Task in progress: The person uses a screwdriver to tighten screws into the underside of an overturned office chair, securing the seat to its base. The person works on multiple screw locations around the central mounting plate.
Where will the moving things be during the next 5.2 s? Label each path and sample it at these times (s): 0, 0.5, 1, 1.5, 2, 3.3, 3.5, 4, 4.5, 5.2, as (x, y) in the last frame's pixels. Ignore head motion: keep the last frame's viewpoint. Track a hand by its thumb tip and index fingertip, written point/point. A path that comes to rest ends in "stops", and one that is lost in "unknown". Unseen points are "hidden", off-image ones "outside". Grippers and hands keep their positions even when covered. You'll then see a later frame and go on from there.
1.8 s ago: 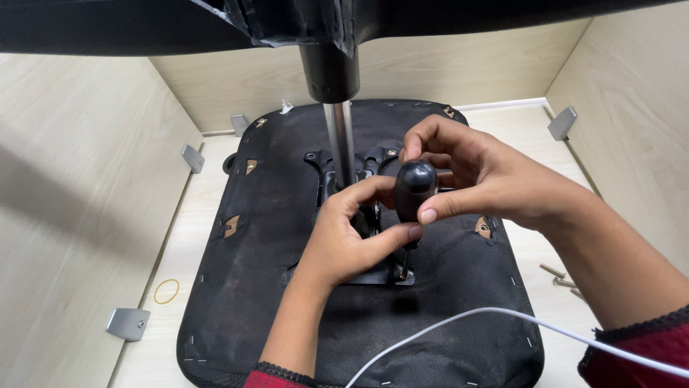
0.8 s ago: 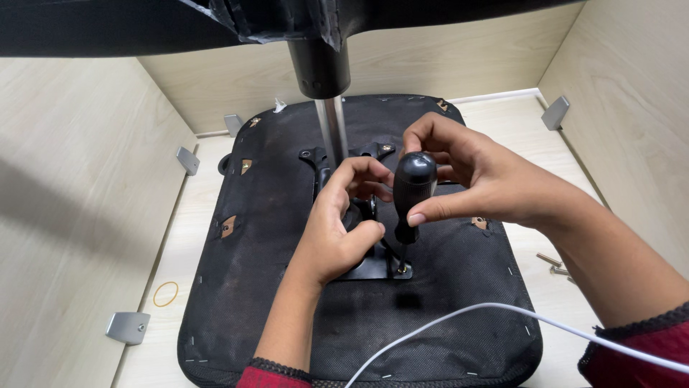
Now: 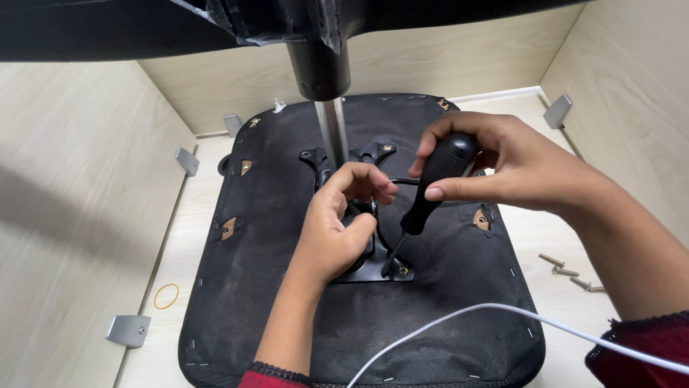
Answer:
black-handled screwdriver: (430, 194) (452, 189) (459, 188) (426, 191) (409, 202) (398, 207) (399, 207) (405, 204) (405, 204) (412, 200)
left hand: (366, 217)/(383, 184) (356, 213)/(373, 183) (357, 215)/(374, 186) (407, 231)/(393, 195) (421, 236)/(401, 194) (418, 230)/(400, 172) (418, 229)/(401, 174) (422, 227)/(411, 170) (423, 230)/(411, 173) (413, 223)/(396, 164)
right hand: (431, 199)/(422, 159) (452, 189)/(450, 160) (460, 187)/(459, 159) (423, 208)/(408, 163) (406, 227)/(392, 187) (402, 224)/(379, 178) (403, 223)/(383, 177) (415, 222)/(388, 172) (415, 222)/(384, 173) (430, 216)/(396, 154)

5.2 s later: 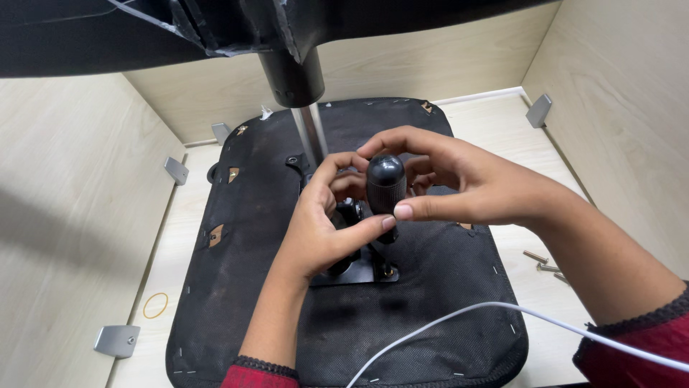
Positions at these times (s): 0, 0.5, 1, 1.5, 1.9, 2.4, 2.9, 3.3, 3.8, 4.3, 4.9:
black-handled screwdriver: (385, 202) (385, 203) (387, 198) (390, 201) (393, 202) (393, 204) (389, 203) (401, 200) (526, 151) (517, 190) (474, 185)
left hand: (388, 224)/(371, 166) (385, 223)/(375, 178) (379, 221)/(371, 183) (380, 220)/(370, 186) (380, 222)/(370, 187) (382, 223)/(373, 190) (389, 228)/(381, 197) (385, 221)/(371, 192) (357, 222)/(277, 187) (350, 223)/(316, 202) (407, 235)/(376, 195)
right hand: (399, 215)/(369, 157) (388, 225)/(375, 170) (394, 206)/(381, 157) (400, 210)/(380, 161) (407, 206)/(377, 158) (412, 209)/(381, 161) (393, 221)/(379, 160) (402, 215)/(392, 166) (534, 95)/(520, 99) (500, 160)/(498, 164) (467, 206)/(466, 153)

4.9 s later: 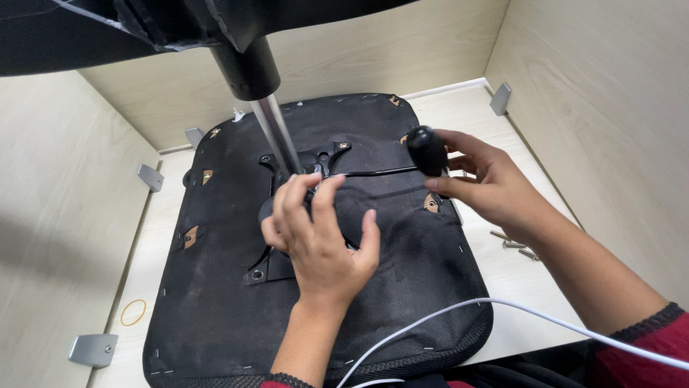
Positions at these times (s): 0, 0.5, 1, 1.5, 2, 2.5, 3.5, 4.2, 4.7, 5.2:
black-handled screwdriver: (432, 167) (383, 193) (355, 188) (351, 202) (270, 242) (122, 282) (200, 267) (204, 265) stops
metal screw: (500, 235) (500, 235) (500, 235) (490, 214) (480, 192) (347, 189) (234, 275) (240, 268) (236, 273) (239, 274)
left hand: (371, 218)/(335, 181) (409, 206)/(398, 195) (385, 189)/(377, 186) (386, 200)/(377, 197) (300, 229)/(305, 225) (123, 249)/(138, 265) (239, 286)/(196, 273) (241, 281)/(204, 273) (234, 278)/(200, 275) (231, 278)/(206, 276)
right hand: (426, 187)/(424, 137) (418, 210)/(402, 164) (508, 196)/(502, 194) (490, 236)/(494, 233) (482, 194)/(481, 188) (372, 180)/(366, 167) (242, 275)/(238, 265) (247, 269)/(250, 261) (246, 277)/(241, 263) (252, 267)/(257, 259)

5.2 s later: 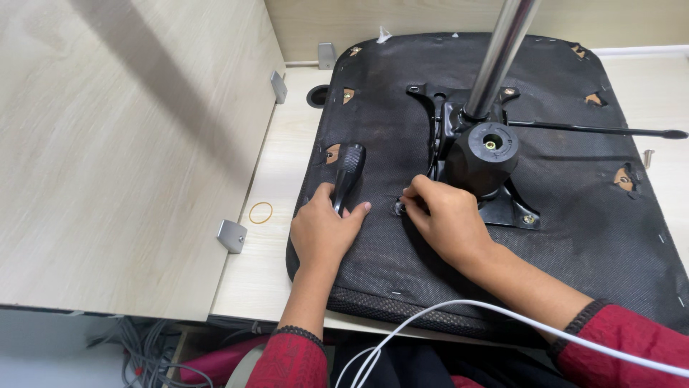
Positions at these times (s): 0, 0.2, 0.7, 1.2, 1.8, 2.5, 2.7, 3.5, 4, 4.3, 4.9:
black-handled screwdriver: (346, 186) (346, 187) (343, 190) (346, 190) (387, 162) (450, 121) (447, 129) (448, 134) (442, 138) (434, 143) (414, 136)
metal screw: (402, 204) (403, 205) (403, 210) (403, 211) (403, 211) (403, 211) (403, 211) (400, 214) stops
left hand: (369, 208)/(338, 200) (368, 210)/(336, 198) (366, 212)/(337, 204) (360, 207)/(339, 204) (398, 177)/(391, 164) (376, 203)/(376, 192) (385, 212)/(382, 205) (392, 215)/(384, 212) (391, 216)/(385, 212) (392, 217)/(386, 211) (422, 177)/(407, 153)
right hand: (405, 201)/(413, 194) (404, 207)/(412, 200) (402, 216)/(408, 201) (418, 204)/(412, 189) (396, 180)/(420, 114) (454, 103)/(496, 11) (447, 121)/(484, 40) (449, 128)/(485, 49) (450, 136)/(468, 48) (426, 141)/(433, 66) (389, 156)/(423, 72)

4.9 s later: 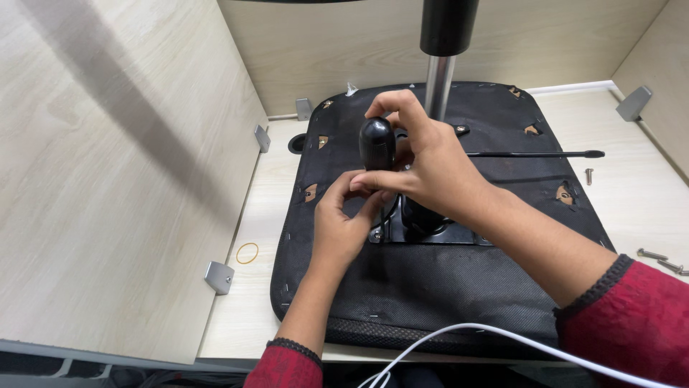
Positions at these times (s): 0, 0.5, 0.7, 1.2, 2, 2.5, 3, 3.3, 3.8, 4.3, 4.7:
left hand: (390, 198)/(376, 179) (389, 200)/(371, 172) (390, 199)/(376, 180) (386, 201)/(377, 177) (380, 200)/(376, 182) (377, 201)/(372, 185) (371, 197)/(372, 177) (388, 201)/(377, 178) (378, 193)/(375, 175) stops
right hand: (356, 182)/(375, 113) (368, 186)/(360, 138) (366, 192)/(366, 137) (365, 182)/(376, 145) (370, 175)/(379, 132) (373, 176)/(373, 107) (365, 175)/(388, 112) (368, 165)/(375, 109) (376, 161)/(370, 120) (373, 167)/(367, 121) (378, 173)/(364, 115)

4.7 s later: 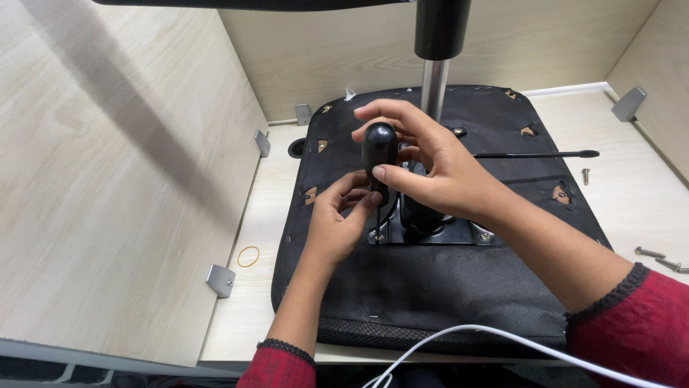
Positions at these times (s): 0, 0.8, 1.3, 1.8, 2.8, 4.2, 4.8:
black-handled screwdriver: (380, 172) (371, 174) (379, 173) (374, 173) (381, 173) (388, 166) (396, 161)
left hand: (381, 195)/(381, 175) (388, 196)/(380, 176) (386, 197)/(375, 173) (388, 197)/(381, 175) (388, 198)/(381, 169) (367, 185)/(373, 165) (370, 196)/(377, 180)
right hand: (379, 176)/(364, 120) (365, 192)/(368, 138) (365, 189)/(371, 144) (368, 189)/(371, 137) (374, 191)/(381, 144) (384, 176)/(384, 140) (390, 163)/(396, 130)

